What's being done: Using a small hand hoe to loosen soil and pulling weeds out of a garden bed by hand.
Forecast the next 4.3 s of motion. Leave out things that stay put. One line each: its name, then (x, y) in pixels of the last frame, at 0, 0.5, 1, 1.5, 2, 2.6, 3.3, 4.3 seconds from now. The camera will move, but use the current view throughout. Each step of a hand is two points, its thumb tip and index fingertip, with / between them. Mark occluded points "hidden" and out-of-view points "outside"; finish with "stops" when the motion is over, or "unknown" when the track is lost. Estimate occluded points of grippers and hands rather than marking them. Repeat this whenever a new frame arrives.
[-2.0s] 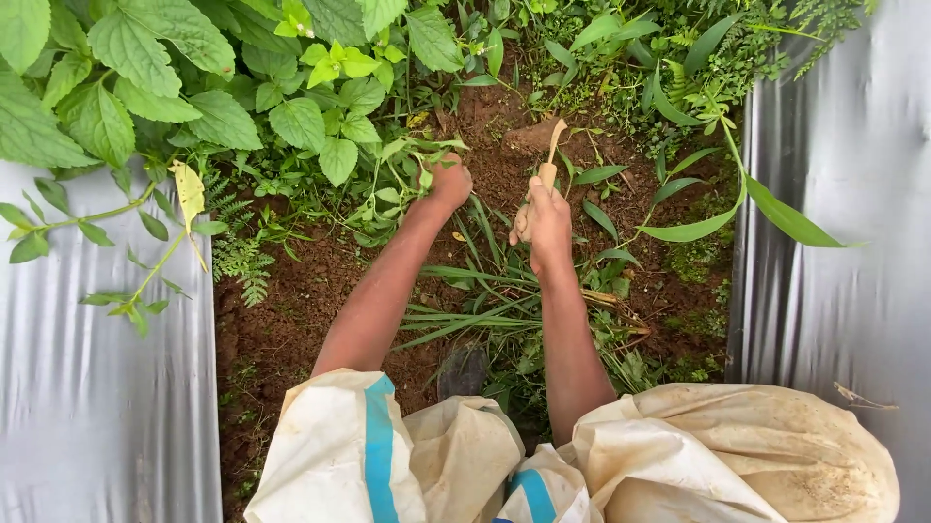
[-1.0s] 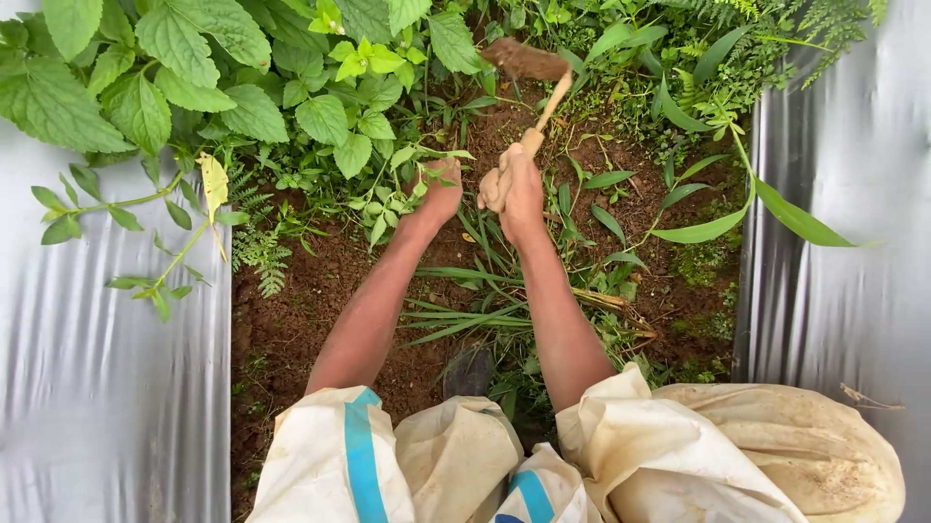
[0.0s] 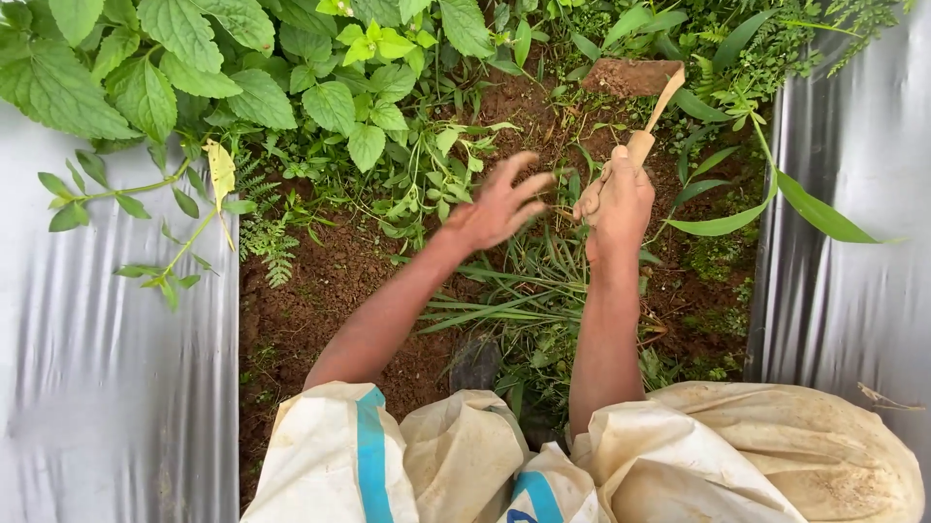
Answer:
small hand hoe with wooden handle: (644, 132) (542, 151) (526, 152) (517, 167) (488, 201) (482, 190) (546, 189) (619, 132)
leafy weed sprig: hidden (349, 210) (360, 234) (369, 242) (365, 251) (360, 253) (334, 265) (370, 246)
left hand: (545, 211)/(554, 188) (436, 175)/(409, 149) (421, 207)/(412, 190) (425, 232)/(421, 215) (430, 236)/(425, 233) (431, 244)/(423, 245) (413, 257)/(410, 257) (481, 252)/(474, 255)
right hand: (623, 150)/(605, 174) (528, 168)/(525, 192) (512, 176)/(498, 195) (512, 188)/(494, 208) (492, 203)/(474, 235) (483, 202)/(470, 230) (515, 202)/(487, 219) (593, 169)/(566, 194)

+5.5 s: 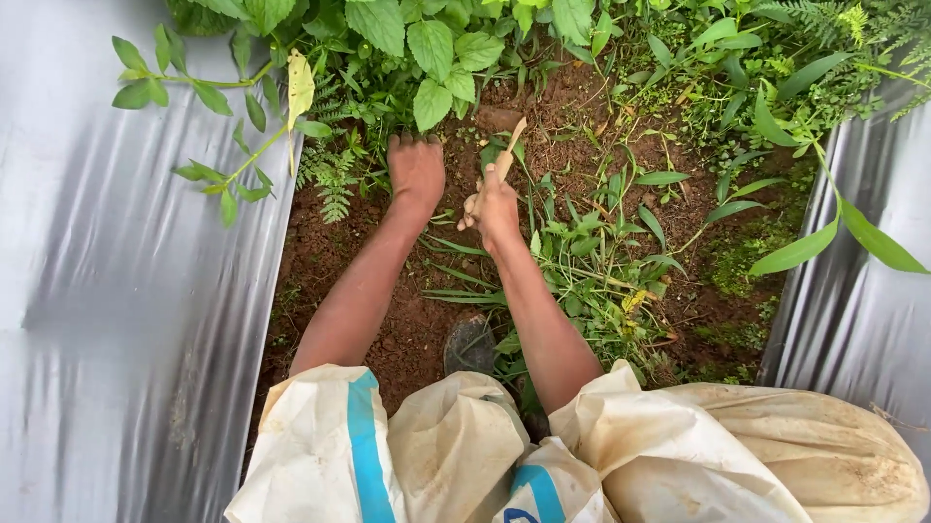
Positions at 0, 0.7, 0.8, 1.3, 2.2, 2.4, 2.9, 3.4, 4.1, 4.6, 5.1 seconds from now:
small hand hoe with wooden handle: (506, 153) (509, 150) (503, 157) (494, 167) (481, 157) (536, 133) (493, 138) (468, 175) (458, 189) (495, 120) (470, 186)
left hand: (431, 160)/(425, 154) (431, 166)/(429, 172) (431, 164)/(429, 170) (431, 185)/(422, 184) (400, 180)/(389, 159) (395, 183)/(393, 177) (390, 187)/(388, 190) (429, 195)/(421, 187) (429, 196)/(432, 158) (440, 204)/(440, 174) (432, 196)/(442, 168)
right hand: (493, 166)/(478, 185) (514, 164)/(495, 179) (500, 170)/(485, 189) (486, 178)/(476, 198) (492, 163)/(481, 184) (515, 154)/(501, 173) (478, 157)/(469, 180) (463, 196)/(458, 222) (451, 210)/(443, 230) (483, 147)/(473, 170) (455, 205)/(445, 225)

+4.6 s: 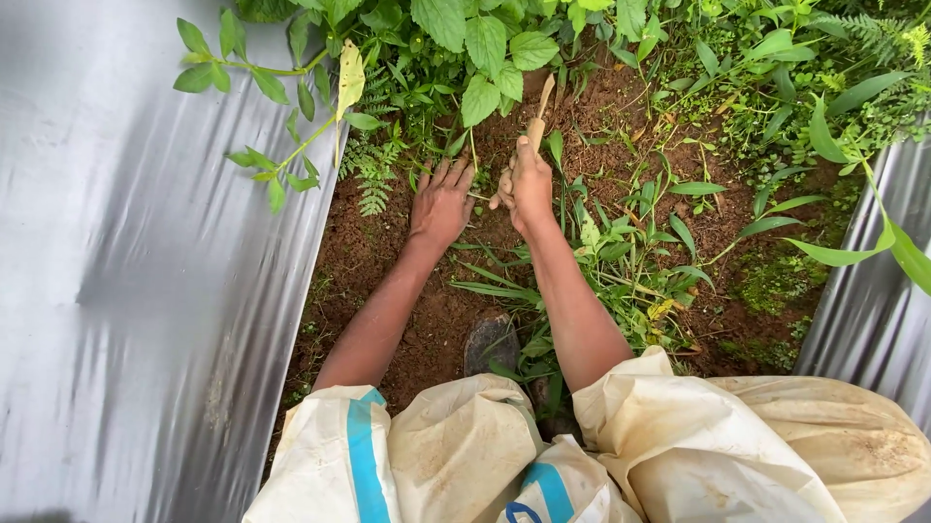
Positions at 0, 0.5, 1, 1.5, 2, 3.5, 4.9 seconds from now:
small hand hoe with wooden handle: (537, 121) (505, 186) (538, 190) (719, 219) (685, 148) (596, 185) (481, 163)
pile of pulled weeds and grass: (604, 288) (604, 288) (604, 288) (623, 317) (596, 306) stops
small fern frond: (374, 180) (374, 180) (374, 180) (374, 180) (374, 180) (374, 180) (448, 221)
left hand: (471, 202)/(474, 172) (464, 194)/(476, 166) (485, 205)/(497, 177) (622, 375)/(659, 353) (508, 167)/(491, 161) (374, 152)/(386, 111) (408, 187)/(427, 193)
right hand: (522, 148)/(509, 170) (489, 204)/(477, 224) (531, 212)/(526, 234) (709, 264)/(712, 291) (669, 189)/(653, 199) (588, 185)/(583, 197) (456, 191)/(464, 206)

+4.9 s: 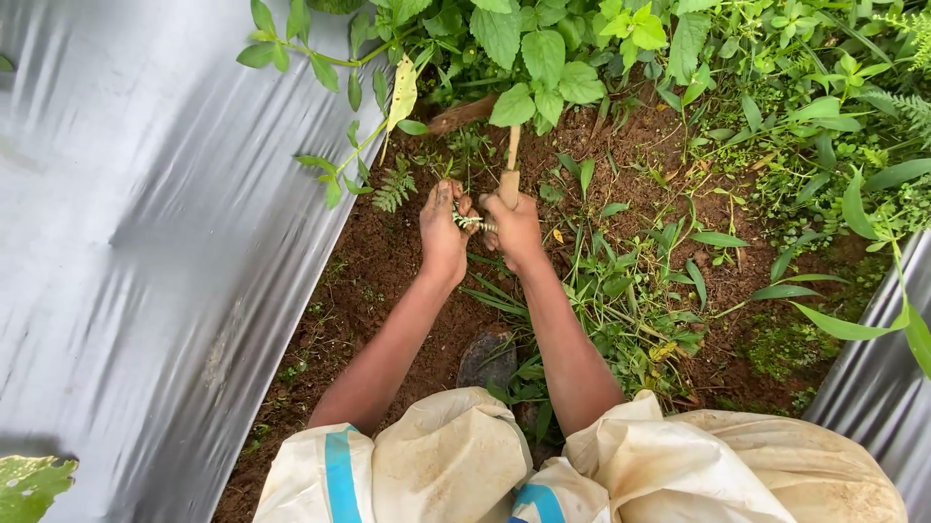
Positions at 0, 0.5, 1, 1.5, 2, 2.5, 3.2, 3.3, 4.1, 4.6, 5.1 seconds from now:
small hand hoe with wooden handle: (511, 170) (541, 166) (542, 175) (547, 187) (602, 188) (618, 185) (697, 190) (686, 187) (717, 204) (668, 189) (639, 184)
small fern frond: (468, 221) (474, 236) (485, 258) (516, 285) hidden hidden (607, 368) stops
left hand: (435, 181)/(453, 190) (437, 195)/(454, 206) (455, 209)/(470, 225) (513, 242)/(523, 264) (480, 186)/(473, 187) (500, 178)/(498, 183) (450, 151)/(476, 158) (428, 140)/(464, 149) (422, 158)/(441, 154) (523, 234)/(535, 210) (561, 186)/(573, 157)
right hand: (481, 193)/(486, 209) (499, 185)/(504, 203) (500, 194)/(504, 210) (526, 218)/(531, 228) (570, 212)/(573, 224) (585, 207)/(586, 216) (649, 211)/(648, 225) (641, 210)/(640, 227) (670, 222)/(673, 236) (638, 209)/(637, 226) (614, 196)/(609, 214)

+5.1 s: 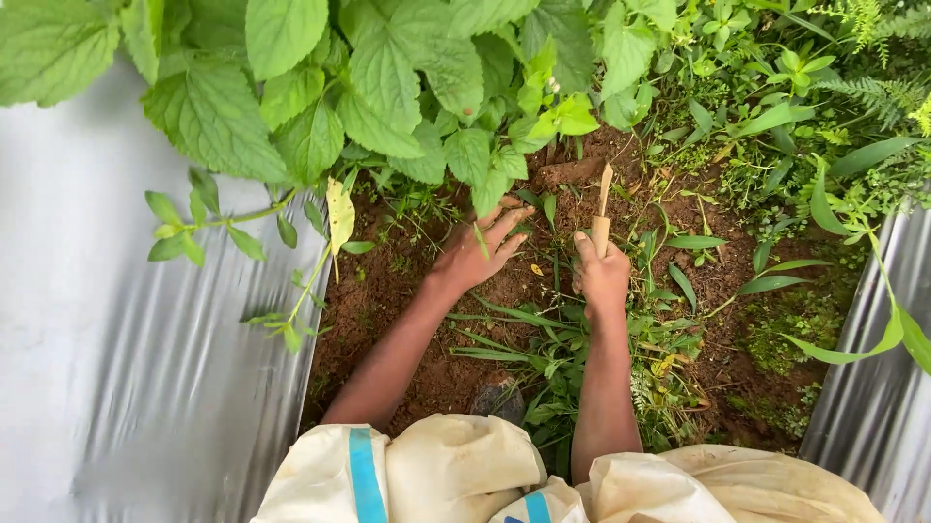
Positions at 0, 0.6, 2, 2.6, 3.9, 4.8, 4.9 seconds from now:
small hand hoe with wooden handle: (601, 216) (795, 276) (722, 419) (699, 486) (591, 440) (656, 330) (642, 338)
pile of pulled weeds and grass: (589, 356) (589, 356) (613, 388) (607, 415) (580, 404) (608, 279) (593, 293)
left hand: (524, 235)/(528, 202) (575, 243)/(588, 213) (598, 395)/(642, 324) (579, 430)/(656, 409) (655, 438)/(584, 365) (673, 293)/(587, 265) (648, 291)/(566, 267)
right hand: (579, 232)/(579, 252) (743, 279)/(719, 295) (680, 411)/(670, 431) (661, 468)/(643, 474) (575, 423)/(555, 412) (625, 330)/(605, 319) (613, 335)/(596, 326)

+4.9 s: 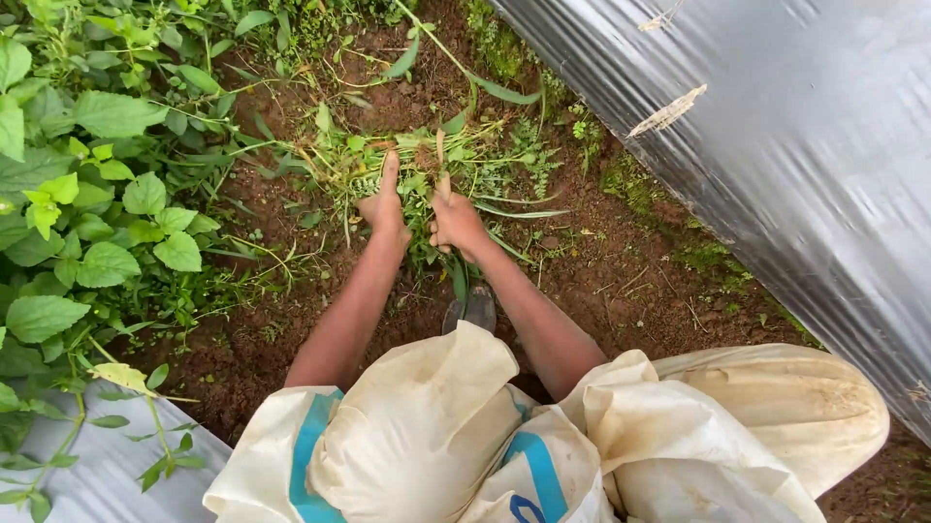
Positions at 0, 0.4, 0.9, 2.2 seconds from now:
right hand: (432, 195)/(435, 200) (484, 257)/(511, 224) (531, 252)/(531, 243) (415, 207)/(395, 174)

